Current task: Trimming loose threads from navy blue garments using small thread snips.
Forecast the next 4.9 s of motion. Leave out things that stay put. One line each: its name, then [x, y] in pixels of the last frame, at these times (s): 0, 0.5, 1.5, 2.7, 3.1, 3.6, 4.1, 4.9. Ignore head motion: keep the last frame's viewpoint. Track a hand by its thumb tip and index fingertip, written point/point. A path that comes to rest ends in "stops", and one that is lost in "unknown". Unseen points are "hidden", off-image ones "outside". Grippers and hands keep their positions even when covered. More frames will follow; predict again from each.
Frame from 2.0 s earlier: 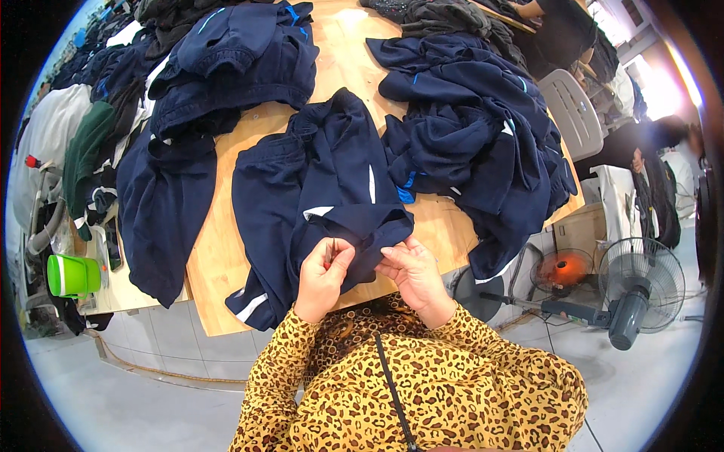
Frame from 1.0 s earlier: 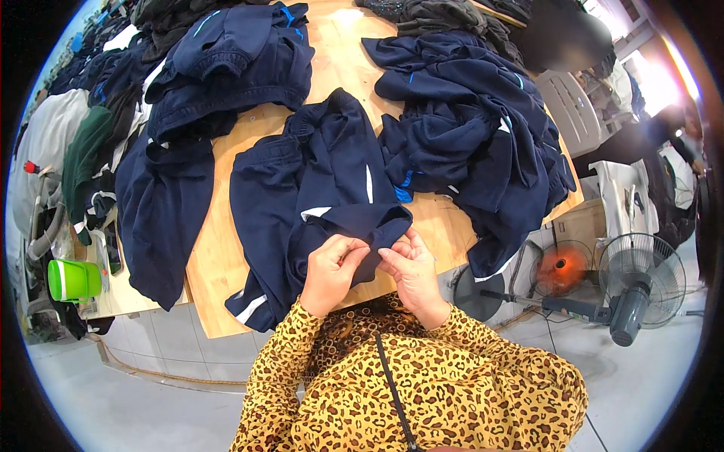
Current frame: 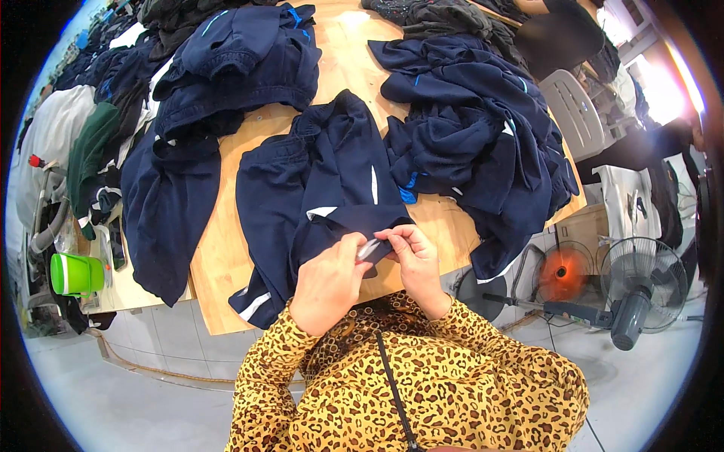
small metal thread snips: [366, 250] [372, 250] [311, 242] [316, 281] [305, 271] [291, 259] [301, 247] [330, 223]
left hand: [368, 264]/[360, 239] [369, 262]/[365, 246] [323, 254]/[310, 232] [342, 283]/[333, 278] [342, 288]/[336, 275] [309, 257]/[309, 265] [320, 249]/[318, 256] [355, 220]/[357, 214]

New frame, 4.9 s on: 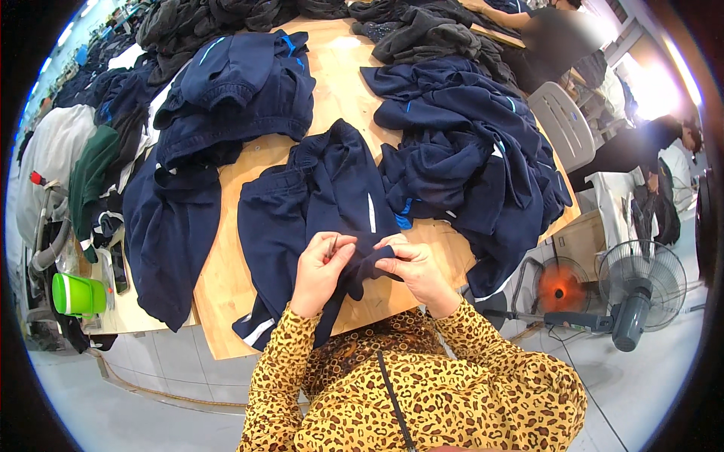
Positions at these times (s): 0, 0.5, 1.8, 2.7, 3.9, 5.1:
small metal thread snips: [329, 251] [338, 249] [368, 268] [353, 263] [366, 277] [366, 279]
left hand: [353, 247]/[355, 241] [362, 249]/[364, 254] [381, 277]/[361, 259] [372, 262]/[365, 257] [374, 291]/[363, 269] [375, 295]/[364, 268]
right hand: [376, 267]/[374, 263] [372, 274]/[371, 266] [381, 266]/[382, 262] [376, 274]/[380, 266] [387, 272]/[375, 272] [386, 279]/[370, 272]

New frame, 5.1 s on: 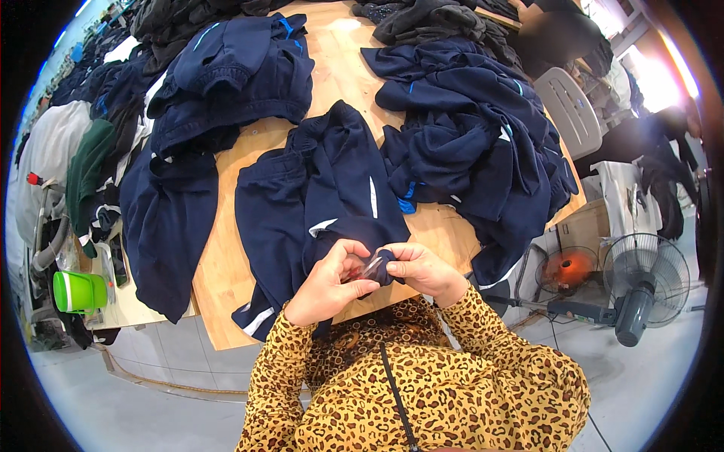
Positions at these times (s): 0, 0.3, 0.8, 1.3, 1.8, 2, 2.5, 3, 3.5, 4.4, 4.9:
small metal thread snips: [368, 267] [367, 271] [359, 263] [318, 251] [278, 239] [271, 252] [322, 261] [368, 267] [318, 279] [345, 246] [351, 243]
left hand: [376, 284]/[366, 255] [375, 285]/[367, 257] [376, 264]/[377, 254] [372, 269]/[378, 243] [298, 238]/[299, 239] [287, 243]/[287, 245] [356, 313]/[360, 310] [381, 269]/[359, 251] [333, 272]/[329, 269] [360, 262]/[342, 235] [363, 259]/[342, 240]
right hand: [388, 267]/[372, 260] [387, 268]/[373, 261] [383, 274]/[370, 265] [381, 275]/[384, 269] [390, 263]/[384, 258] [400, 237]/[397, 240] [438, 244]/[436, 237] [426, 229]/[434, 222] [415, 226]/[422, 207] [369, 236]/[364, 215] [368, 237]/[363, 214]

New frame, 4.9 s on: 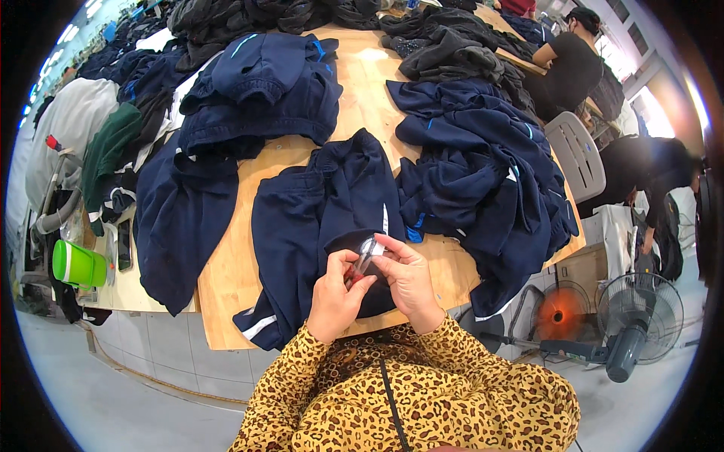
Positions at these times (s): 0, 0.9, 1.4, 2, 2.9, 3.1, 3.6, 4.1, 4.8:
navy track pants with white stripes: [322, 218] [324, 219] [326, 219] [328, 220] [343, 236] [334, 242] [327, 238] [333, 232] [350, 230]
small metal thread snips: [362, 261] [329, 266] [328, 292] [324, 293] [242, 331] [229, 337] [212, 330] [209, 319] [260, 296]
left hand: [371, 277]/[354, 258] [355, 266]/[344, 244] [328, 282]/[333, 276] [339, 282]/[325, 259] [305, 329]/[303, 323] [243, 324]/[232, 317] [224, 320]/[223, 321] [219, 314]/[218, 304] [261, 294]/[261, 278]
right hand: [378, 258]/[376, 236] [381, 264]/[379, 240] [419, 251]/[415, 242] [414, 255]/[420, 253] [484, 252]/[480, 249] [462, 281]/[456, 261] [409, 260]/[408, 243] [367, 249]/[369, 250] [373, 274]/[374, 261]

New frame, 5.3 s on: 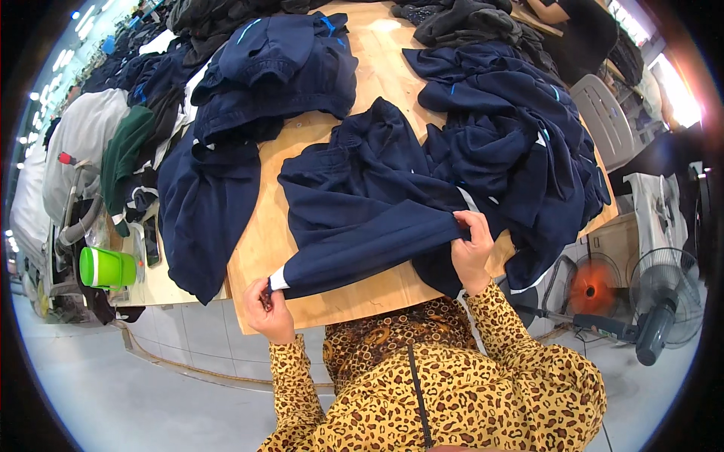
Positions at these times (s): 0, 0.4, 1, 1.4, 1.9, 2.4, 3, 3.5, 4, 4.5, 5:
small metal thread snips: [266, 298] [280, 306] [309, 296] [333, 302] [341, 294] [354, 285] [327, 275] [315, 269] [341, 274] [316, 265] [308, 262]
left hand: [272, 286]/[264, 280] [284, 289]/[279, 288] [321, 287]/[313, 283] [348, 289]/[341, 283] [351, 286]/[346, 276] [367, 275]/[362, 267] [353, 270]/[354, 270] [343, 265]/[342, 270] [357, 273]/[358, 268] [330, 258]/[336, 258] [319, 248]/[331, 243]
right hand: [458, 228]/[458, 213] [464, 217]/[467, 208] [406, 277]/[410, 253] [376, 253]/[377, 257] [387, 249]/[392, 244] [379, 262]/[381, 243] [380, 262]/[384, 240] [382, 260]/[391, 240] [380, 264]/[383, 238] [380, 253]/[369, 238] [409, 241]/[410, 235]

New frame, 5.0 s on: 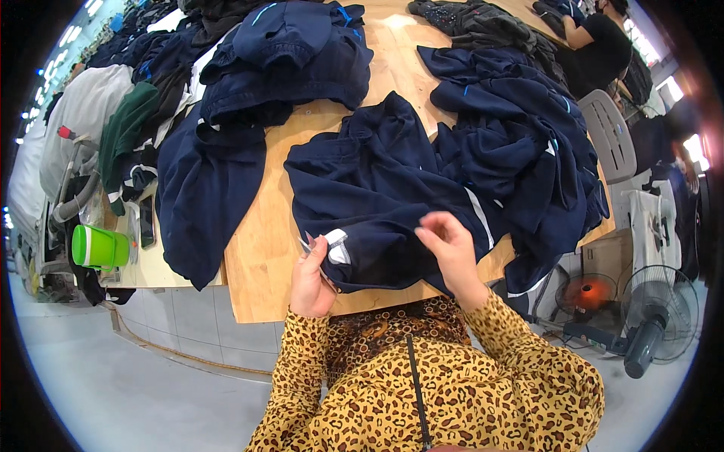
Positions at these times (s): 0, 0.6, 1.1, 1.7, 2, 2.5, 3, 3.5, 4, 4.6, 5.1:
small metal thread snips: [310, 251] [303, 270] [282, 280] [338, 282] [371, 283] [366, 271] [369, 266] [371, 260] [368, 261] [375, 264] [378, 258]
left hand: [323, 237]/[335, 232] [293, 246]/[305, 233] [269, 257]/[278, 249] [272, 260]/[273, 251] [381, 278]/[374, 259] [377, 272]/[370, 257] [394, 254]/[391, 248] [398, 263]/[395, 254] [394, 260]/[390, 245] [386, 271]/[368, 241] [386, 268]/[367, 251]
right hand: [414, 236]/[415, 230] [426, 233]/[399, 234] [436, 235]/[421, 232] [426, 243]/[419, 244] [427, 235]/[407, 241] [449, 221]/[431, 211] [419, 248]/[427, 215] [426, 248]/[442, 219] [419, 249]/[423, 219] [408, 245]/[413, 220] [400, 247]/[407, 221]

